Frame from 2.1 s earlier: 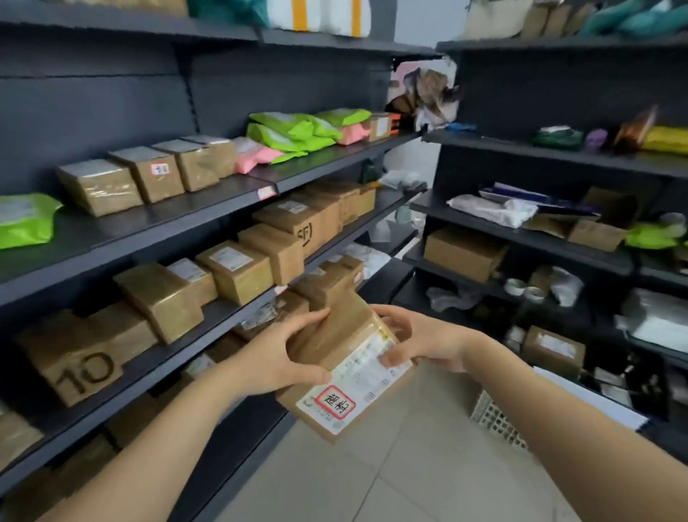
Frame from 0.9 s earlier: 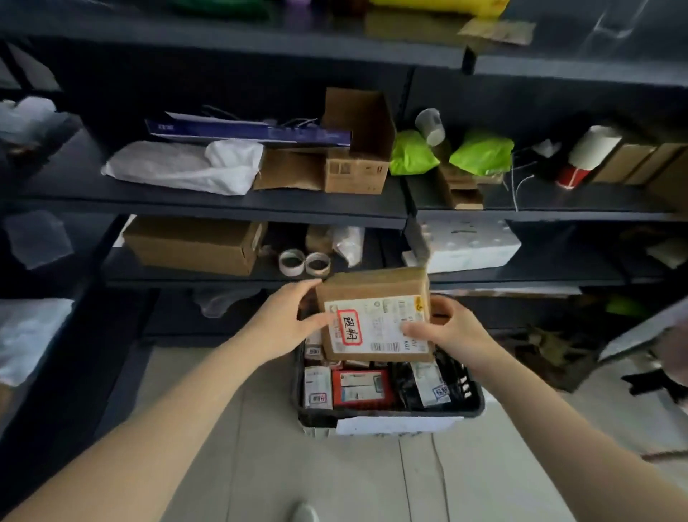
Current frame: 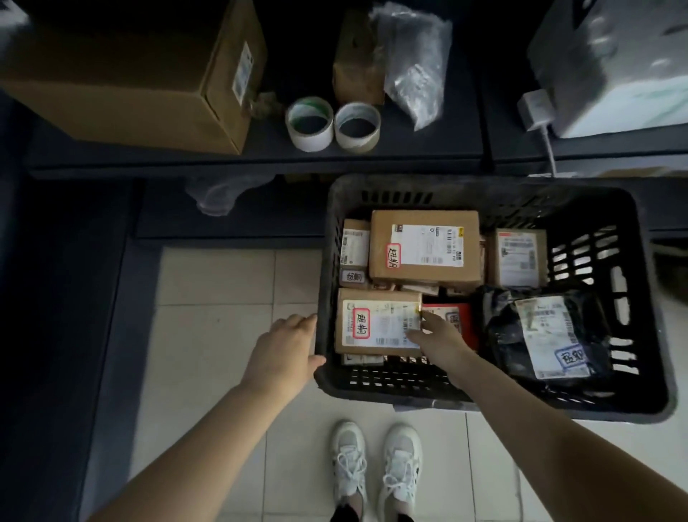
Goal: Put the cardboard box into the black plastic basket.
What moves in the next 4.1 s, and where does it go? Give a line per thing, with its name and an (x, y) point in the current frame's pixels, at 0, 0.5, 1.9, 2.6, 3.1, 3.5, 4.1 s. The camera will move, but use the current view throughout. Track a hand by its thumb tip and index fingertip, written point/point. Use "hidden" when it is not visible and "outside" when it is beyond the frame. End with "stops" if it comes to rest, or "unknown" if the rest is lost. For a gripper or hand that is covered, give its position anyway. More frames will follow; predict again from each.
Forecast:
left hand: (325, 350)/(318, 308) (177, 360)/(173, 298) unknown
right hand: (409, 331)/(411, 317) (406, 281)/(405, 249) unknown

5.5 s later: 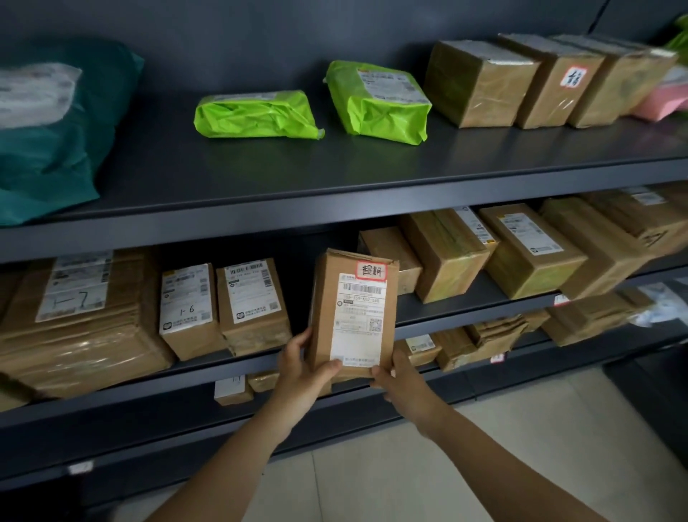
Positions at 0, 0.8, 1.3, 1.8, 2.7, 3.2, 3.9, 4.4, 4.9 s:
cardboard box marked 10: (354, 314) outside hidden hidden outside outside outside outside hidden
left hand: (347, 358)/(312, 324) outside unknown

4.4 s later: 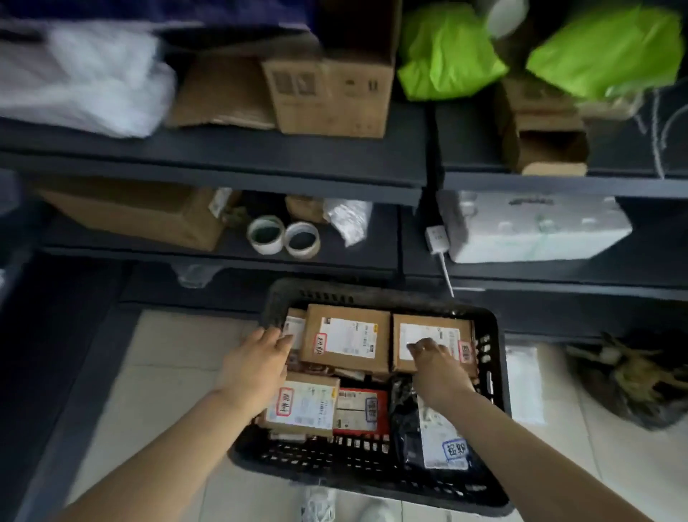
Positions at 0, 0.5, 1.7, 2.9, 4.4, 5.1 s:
left hand: (288, 359)/(293, 329) outside unknown
right hand: (426, 374)/(410, 345) outside unknown

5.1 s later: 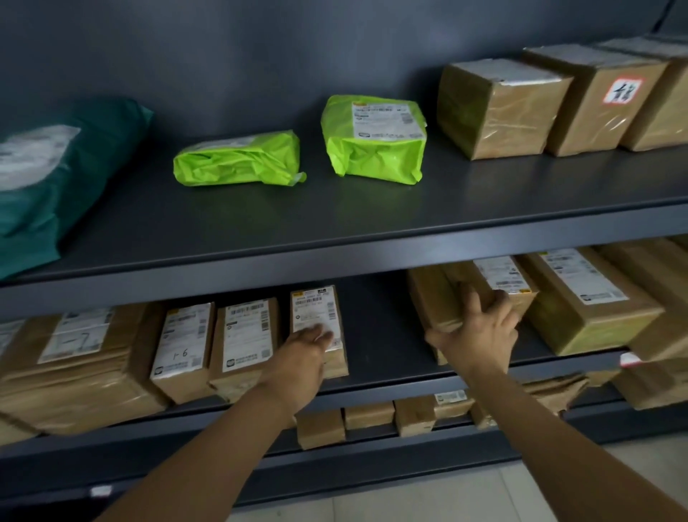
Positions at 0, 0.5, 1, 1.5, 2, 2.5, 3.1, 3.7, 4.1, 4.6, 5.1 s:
taped cardboard box marked 1-8: (446, 307) (403, 323) (396, 325) (389, 324) stops
small narrow cardboard box with white and yellow label: (503, 282) (503, 282) (503, 282) (503, 282) (500, 284) (474, 316) (474, 313) (459, 312) stops
cardboard box with yellowish tape and white label: (587, 298) (587, 298) (587, 298) (587, 298) (587, 298) (587, 298) (587, 298) (558, 299) (531, 304) (529, 298) (538, 299)
left hand: (321, 352)/(335, 316) (324, 359)/(333, 316) (360, 353)/(359, 315) (373, 343)/(388, 310) (424, 363)/(415, 331) (427, 339)/(416, 316) (464, 383)/(467, 342) (467, 377)/(474, 343) (485, 351)/(486, 323) (546, 362)/(539, 325) (534, 332)/(532, 298)
right hand: (430, 331)/(469, 288) (384, 392)/(386, 333) (401, 353)/(402, 315) (419, 340)/(420, 304) (492, 317)/(496, 269) (472, 368)/(471, 326) (530, 338)/(542, 287) (565, 348)/(570, 293) (540, 358)/(541, 295) (563, 343)/(556, 293) (675, 317)/outside

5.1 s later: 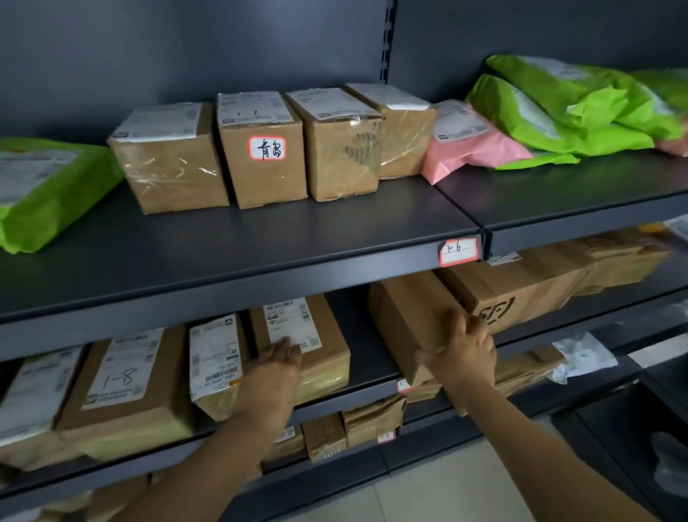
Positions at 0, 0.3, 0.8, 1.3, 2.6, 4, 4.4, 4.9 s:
long brown cardboard box with white label: (419, 322) (390, 316) (383, 318) (378, 317) stops
large SF cardboard box: (511, 282) (511, 282) (511, 282) (511, 282) (504, 287) (519, 305) (517, 301) (494, 299)
left hand: (289, 379)/(295, 340) (288, 367)/(297, 325) (291, 377)/(296, 335) (379, 354)/(380, 325) (502, 314)/(475, 296) (513, 356)/(469, 333) (505, 342)/(487, 312) (518, 356)/(520, 307)
right hand: (413, 349)/(453, 311) (402, 390)/(393, 332) (395, 340)/(402, 308) (408, 359)/(401, 313) (578, 321)/(591, 284) (615, 326)/(616, 300) (601, 302)/(602, 279) (568, 290)/(559, 285)

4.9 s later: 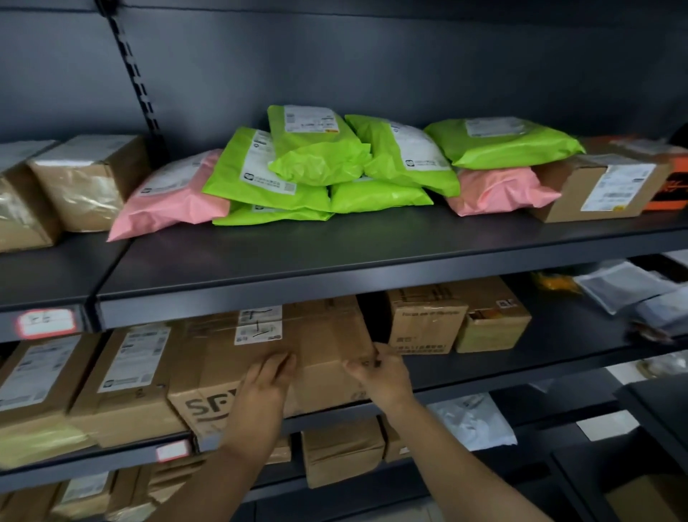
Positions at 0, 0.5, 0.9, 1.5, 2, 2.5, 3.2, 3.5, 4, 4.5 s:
printed cardboard box with blue sticker: (426, 316) (426, 316) (426, 316) (430, 319) (432, 330) (440, 345) (435, 358) (434, 350) (436, 342) (450, 363)
left hand: (262, 435)/(287, 375) (274, 399)/(292, 362) (375, 362)/(374, 336) (407, 306)/(380, 296) (410, 329)/(386, 330) (425, 376)/(412, 373) (423, 381)/(414, 370) (449, 392)/(421, 367) (436, 371)/(411, 351) (428, 419)/(407, 368)
right hand: (339, 360)/(358, 351) (370, 355)/(381, 349) (456, 342)/(464, 348) (469, 306)/(463, 313) (466, 319)/(479, 334) (482, 362)/(480, 360) (467, 374)/(471, 351) (460, 378)/(493, 342) (458, 369)/(473, 357) (475, 436)/(479, 366)

